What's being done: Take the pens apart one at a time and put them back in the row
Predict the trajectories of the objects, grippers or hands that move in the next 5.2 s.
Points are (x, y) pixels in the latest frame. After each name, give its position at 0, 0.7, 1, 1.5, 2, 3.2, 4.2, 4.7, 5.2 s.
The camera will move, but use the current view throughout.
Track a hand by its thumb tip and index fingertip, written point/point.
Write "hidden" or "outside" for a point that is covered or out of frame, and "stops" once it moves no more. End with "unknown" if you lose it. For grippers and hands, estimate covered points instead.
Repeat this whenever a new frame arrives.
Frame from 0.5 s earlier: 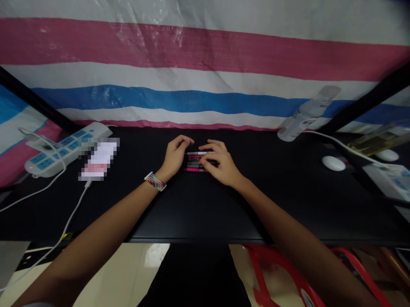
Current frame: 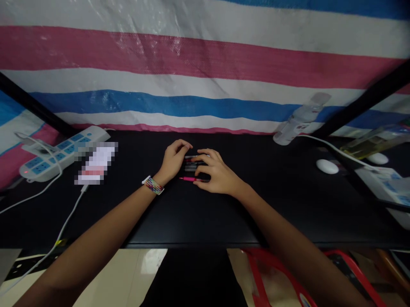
pink pen with clear barrel: (194, 179) (200, 148) (200, 148) (200, 144) (201, 147) (207, 141) (204, 147) (203, 149) (202, 145)
left hand: (189, 145)/(192, 149) (192, 145)/(192, 147) (191, 145)/(190, 149) (195, 147)/(192, 142) (193, 142)/(191, 149) (186, 141)/(187, 141) (194, 146)/(191, 150) (191, 142)/(194, 145) (191, 147)/(190, 138)
right hand: (195, 181)/(197, 180) (215, 145)/(215, 149) (213, 146)/(214, 147) (215, 145)/(216, 144) (217, 146)/(218, 144) (228, 144)/(228, 141) (220, 147)/(220, 144) stops

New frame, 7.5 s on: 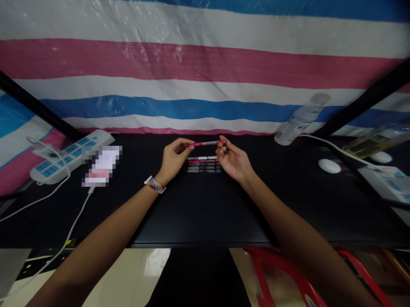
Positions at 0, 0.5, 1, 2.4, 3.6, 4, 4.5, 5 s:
pink pen with clear barrel: (204, 143) (207, 134) (214, 132) (215, 145) (202, 169) (200, 180) stops
left hand: (196, 146)/(195, 143) (195, 147)/(194, 144) (197, 147)/(196, 145) (198, 147)/(196, 144) (191, 154)/(195, 155) (190, 149)/(192, 149) (187, 144)/(191, 147) (185, 155)/(190, 155)
right hand: (223, 141)/(222, 136) (222, 139)/(222, 135) (223, 144)/(223, 134) (224, 140)/(223, 135) (219, 155)/(213, 155) (224, 146)/(220, 140) (217, 146)/(215, 142) (215, 158)/(210, 156)

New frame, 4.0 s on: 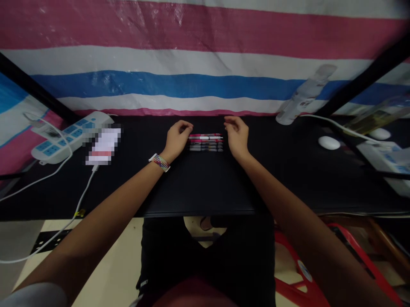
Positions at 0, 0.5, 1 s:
right hand: (225, 124)/(221, 119) (218, 124)/(215, 121) (217, 135)/(212, 133)

